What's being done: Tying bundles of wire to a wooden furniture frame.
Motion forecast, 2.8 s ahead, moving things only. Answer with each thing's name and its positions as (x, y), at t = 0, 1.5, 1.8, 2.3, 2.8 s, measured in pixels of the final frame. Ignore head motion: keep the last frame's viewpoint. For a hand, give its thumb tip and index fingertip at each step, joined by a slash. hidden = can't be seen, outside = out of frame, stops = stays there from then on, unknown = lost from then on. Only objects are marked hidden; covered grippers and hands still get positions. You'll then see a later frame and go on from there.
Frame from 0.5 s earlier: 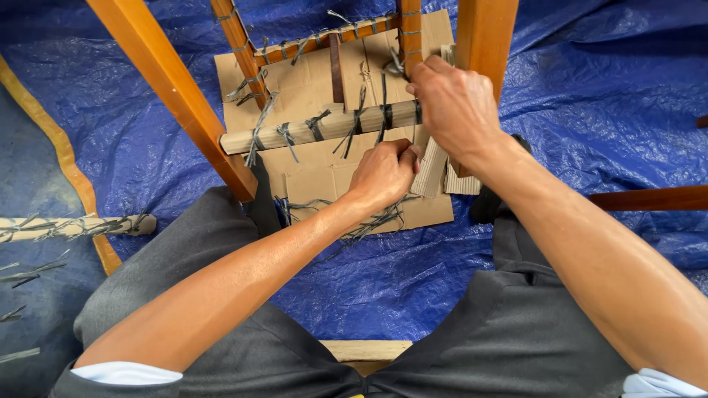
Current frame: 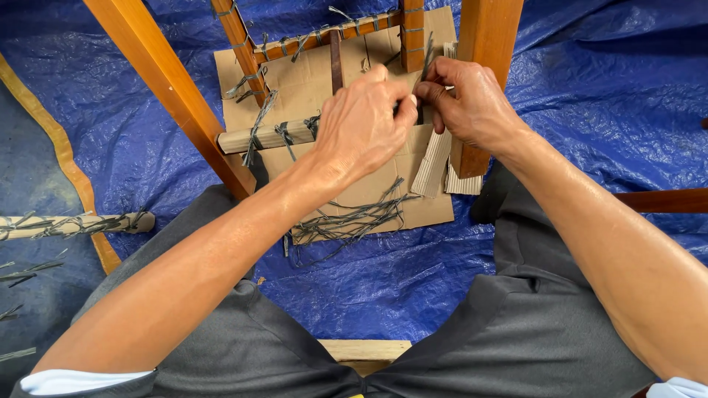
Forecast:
dark grey tie strand: (421, 88) (416, 117) (417, 116) (427, 111) (433, 113)
left hand: (405, 99)/(400, 112) (415, 113)/(413, 84) (417, 110)/(414, 84) (408, 97)/(424, 93) (415, 103)/(416, 98)
right hand: (420, 90)/(426, 103) (434, 112)/(426, 105) (434, 108)/(428, 97) (430, 96)/(432, 92) (434, 102)/(436, 96)

